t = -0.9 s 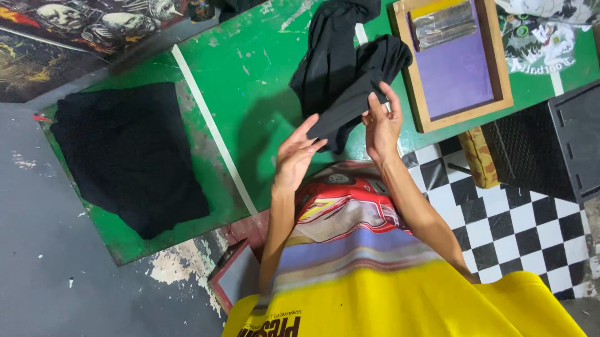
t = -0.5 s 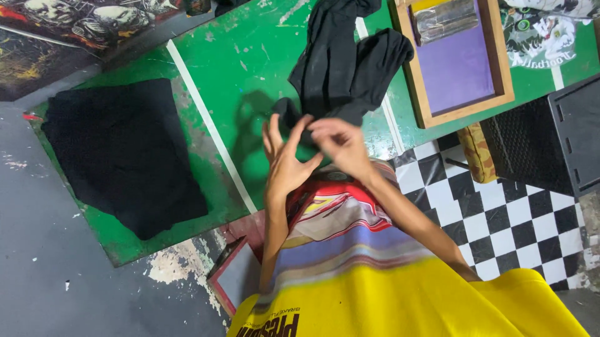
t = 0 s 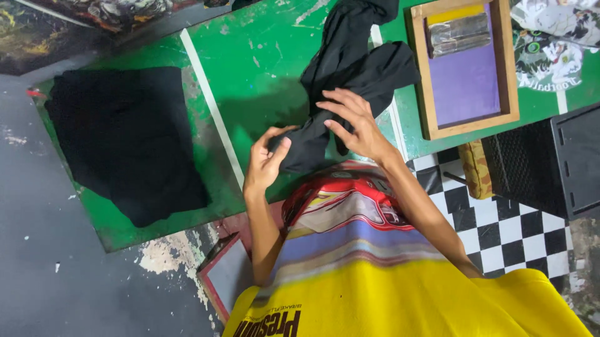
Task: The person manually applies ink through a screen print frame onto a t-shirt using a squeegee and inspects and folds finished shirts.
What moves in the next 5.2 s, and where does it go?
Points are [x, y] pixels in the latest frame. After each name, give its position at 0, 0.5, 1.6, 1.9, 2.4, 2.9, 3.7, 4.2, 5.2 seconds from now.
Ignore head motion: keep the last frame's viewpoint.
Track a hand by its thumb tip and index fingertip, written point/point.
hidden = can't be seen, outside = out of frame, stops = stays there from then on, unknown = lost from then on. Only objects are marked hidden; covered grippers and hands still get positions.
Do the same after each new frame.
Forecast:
black t-shirt: [345, 86] [343, 93] [327, 93] [332, 86] [325, 101] [336, 97] [332, 93] [330, 91] [318, 107]
left hand: [289, 140]/[292, 132] [294, 144]/[291, 138] [260, 104]/[260, 105] [318, 105]/[312, 92] [295, 144]/[292, 129] [295, 122]/[297, 122] [324, 122]/[314, 104] [318, 117]/[313, 101] [318, 141]/[314, 136]
right hand: [327, 125]/[321, 106] [318, 149]/[312, 132] [378, 80]/[372, 71] [308, 132]/[301, 81] [339, 118]/[342, 86] [414, 45]/[400, 39] [357, 85]/[365, 80] [318, 133]/[316, 98] [319, 152]/[314, 131]

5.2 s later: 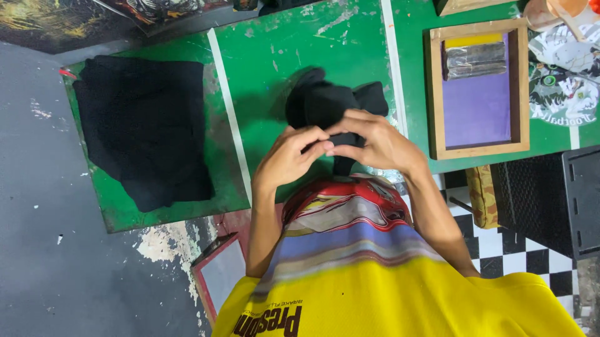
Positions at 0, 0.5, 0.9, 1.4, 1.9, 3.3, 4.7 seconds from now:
black t-shirt: [334, 112] [338, 136] [338, 143] [328, 141] [334, 143] [318, 128] [338, 116]
left hand: [331, 145]/[327, 140] [330, 153]/[322, 149] [315, 154]/[309, 151] [322, 142]/[317, 139] [320, 150]/[315, 146] [270, 79]/[272, 65] [318, 134]/[315, 120]
right hand: [331, 155]/[328, 135] [327, 162]/[328, 138] [359, 143]/[368, 133] [320, 154]/[318, 122] [337, 156]/[347, 144] [361, 150]/[379, 143] [350, 135]/[366, 85]

